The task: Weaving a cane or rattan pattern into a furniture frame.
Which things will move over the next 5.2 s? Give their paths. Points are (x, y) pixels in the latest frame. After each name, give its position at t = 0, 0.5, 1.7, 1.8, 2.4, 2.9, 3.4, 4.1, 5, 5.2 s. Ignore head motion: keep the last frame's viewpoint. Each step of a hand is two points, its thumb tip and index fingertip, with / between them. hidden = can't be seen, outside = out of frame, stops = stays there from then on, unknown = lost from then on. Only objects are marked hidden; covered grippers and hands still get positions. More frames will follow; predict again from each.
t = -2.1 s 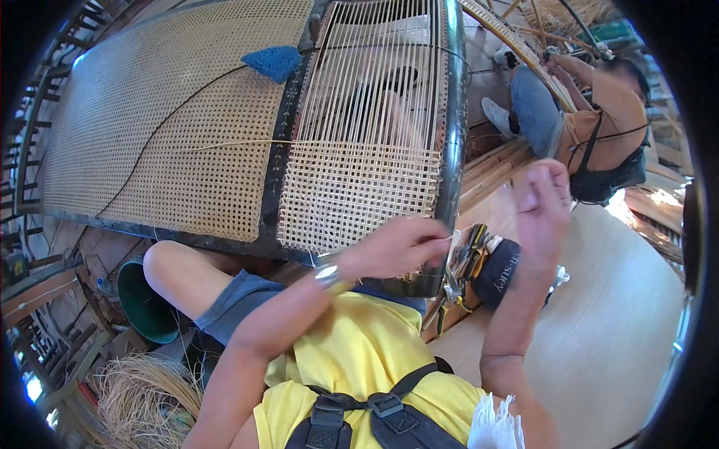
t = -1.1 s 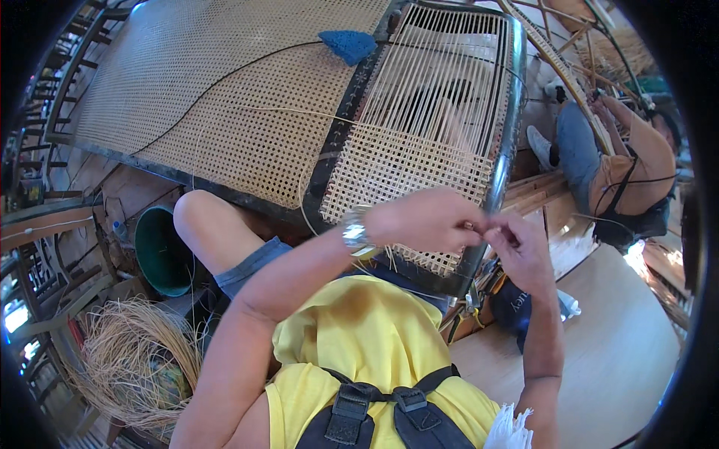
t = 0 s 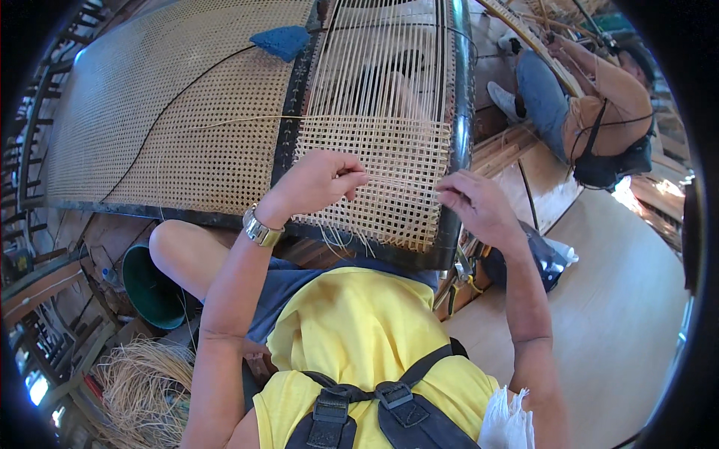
long thin rattan strand: (401, 184) (392, 180) (352, 174) (342, 180) (340, 188) (341, 188) (343, 188) (476, 214) (286, 163) (450, 200)
left hand: (364, 182)/(360, 184) (353, 173)/(351, 175) (234, 157)/(237, 151) (206, 172)/(212, 166) (192, 188)/(196, 178) (194, 188)/(199, 177) (196, 189)/(202, 181) (430, 240)/(432, 248) (246, 180)/(247, 184) (409, 192)/(404, 192)
right hand: (443, 196)/(443, 186) (429, 201)/(428, 200) (463, 199)/(462, 196) (467, 200)/(466, 196) (459, 201)/(460, 199) (463, 201)/(463, 199) (462, 200)/(462, 199) (537, 180)/(536, 172) (594, 235)/(597, 249) (573, 166)/(569, 156)

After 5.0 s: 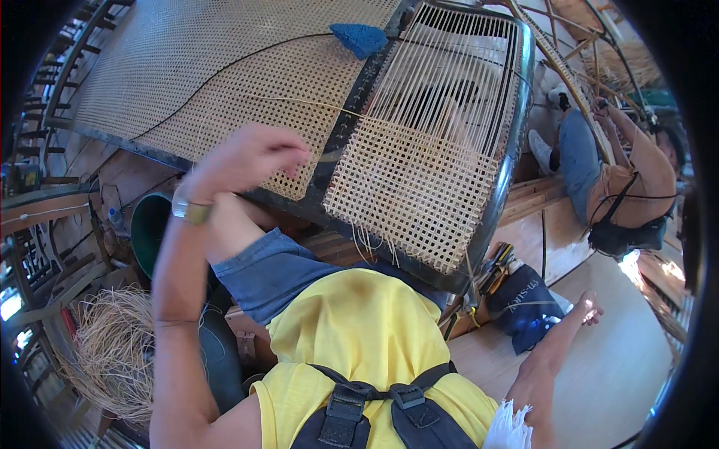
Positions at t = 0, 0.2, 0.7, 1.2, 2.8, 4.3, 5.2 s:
long thin rattan strand: (331, 155) (480, 231) (445, 189) (468, 214) (414, 289) (409, 267) (362, 268)
white-handled knife: hidden hidden hidden hidden (467, 288) (485, 269) (399, 263)
left hand: (304, 158)/(302, 162) (451, 212)/(446, 212) (354, 160)/(348, 165) (457, 212)/(453, 205) (411, 232)/(416, 234) (378, 194)/(387, 193) (342, 237)/(348, 236)
right hand: (594, 298)/(593, 311) (593, 227)/(592, 218) (545, 236)/(548, 236) (498, 220)/(508, 193) (497, 277)/(497, 274) (477, 281)/(480, 277) (397, 235)/(389, 226)

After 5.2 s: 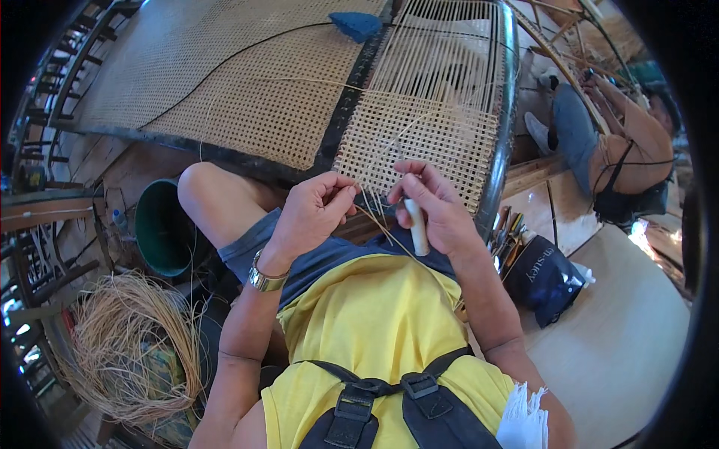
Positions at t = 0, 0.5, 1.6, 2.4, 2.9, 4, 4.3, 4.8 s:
long thin rattan strand: (376, 221) (367, 222) (413, 172) (453, 161) (411, 160) (411, 187) (396, 199) (397, 203)
white-handled knife: (413, 211) (406, 179) (513, 145) (501, 167) (547, 196) (417, 231) (423, 226) (450, 216)
left hand: (353, 190)/(359, 191) (347, 201)/(353, 201) (310, 238)/(313, 248) (438, 171)/(439, 166) (378, 183)/(380, 188) (387, 204)/(385, 209) (379, 210)/(376, 214) (357, 229)/(356, 230)
right hand: (409, 179)/(399, 175) (386, 155)/(376, 154) (506, 114)/(509, 116) (500, 134)/(502, 133) (552, 171)/(542, 168) (410, 205)/(397, 197) (417, 201)/(406, 191) (446, 191)/(437, 179)

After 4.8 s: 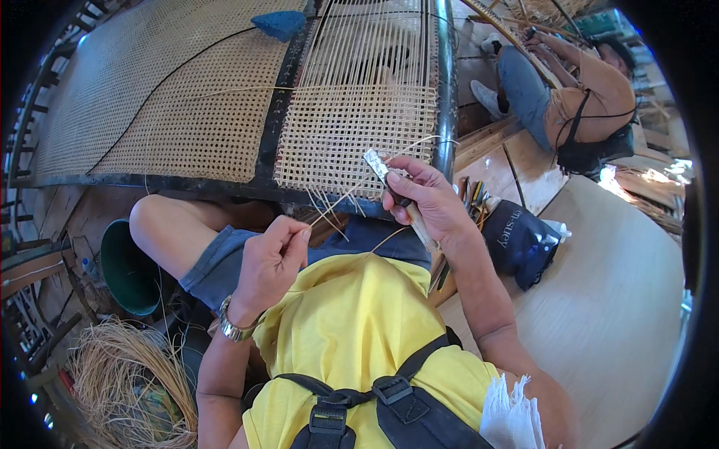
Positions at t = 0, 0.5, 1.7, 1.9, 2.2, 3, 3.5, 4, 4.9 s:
long thin rattan strand: (343, 199) (346, 197) (373, 199) (159, 278) (189, 157) (273, 144) (283, 107) (403, 127) (300, 159)
white-handled knife: (401, 201) (419, 191) (509, 151) (555, 163) (431, 193) (429, 195) (482, 185) (452, 185) (503, 132)
left hand: (306, 234)/(306, 235) (286, 251)/(286, 249) (224, 288)/(225, 292) (160, 283)/(166, 287) (199, 166)/(204, 165) (172, 138)/(178, 135) (73, 131)/(78, 126) (275, 111)/(289, 125) (161, 232)/(165, 228)
right hand: (392, 176)/(381, 165) (410, 161)/(399, 152) (513, 128)/(511, 127) (558, 140)/(552, 137) (422, 128)/(400, 131) (386, 159)/(386, 162) (473, 165)/(475, 169) (416, 159)/(413, 160) (510, 109)/(504, 107)

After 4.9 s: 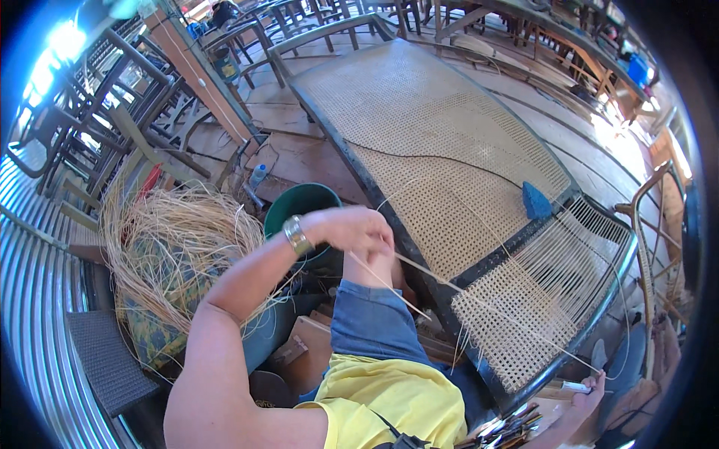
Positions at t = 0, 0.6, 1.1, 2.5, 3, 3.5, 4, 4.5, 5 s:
long thin rattan strand: (477, 301) (474, 280) (501, 219) (507, 316) (492, 329) (486, 347) (437, 261) (521, 264) (549, 337)
white-handled knife: (585, 388) (588, 389) (556, 432) (574, 398) (573, 413) (566, 431) (495, 441) (458, 445) (459, 440)
left hand: (386, 250)/(384, 248) (358, 207)/(353, 207) (449, 228)/(442, 237) (316, 192)/(311, 195) (283, 188)/(277, 189) (271, 175)/(266, 176) (338, 177)/(331, 178) (474, 252)/(476, 253) (523, 333)/(518, 335)
right hand: (603, 373)/(601, 370) (606, 377)/(603, 374) (590, 409)/(589, 409) (594, 375)/(591, 377) (589, 392)/(586, 395) (588, 414)/(582, 415) (494, 433)/(494, 435) (463, 433)/(464, 434) (491, 428)/(500, 432)

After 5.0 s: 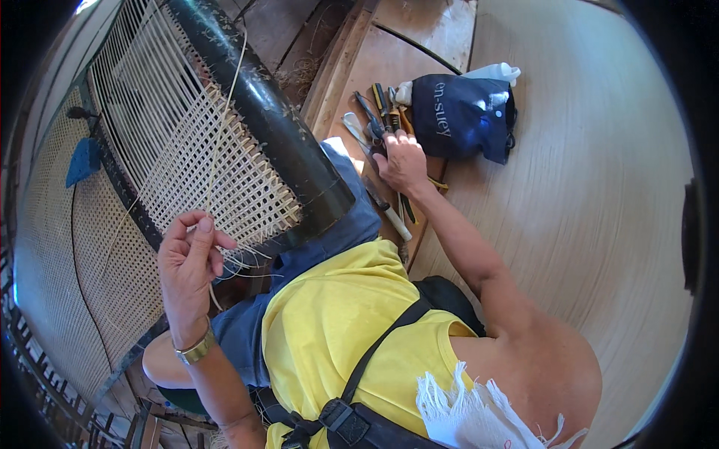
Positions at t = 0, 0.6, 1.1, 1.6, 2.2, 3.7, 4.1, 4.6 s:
long thin rattan strand: (217, 146) (212, 155) (256, 133) (356, 91) (319, 98) hidden (248, 84) (233, 101)
black two-handled spokeshave: (377, 130) (392, 133) (430, 125) (390, 128) (379, 154) (288, 280) (277, 179) (264, 185)
left hand: (204, 220)/(211, 216) (203, 235)/(212, 229) (287, 172)/(293, 158) (388, 150)/(375, 151) (338, 119)/(342, 134) (315, 146)/(320, 155) (264, 154)/(284, 165) (246, 156)/(265, 164)
right hand: (380, 156)/(389, 142) (406, 143)/(402, 143) (439, 135)/(425, 146) (393, 150)/(384, 168) (383, 168)/(362, 189) (201, 200)/(200, 189) (367, 137)/(385, 124) (372, 123)/(371, 119)

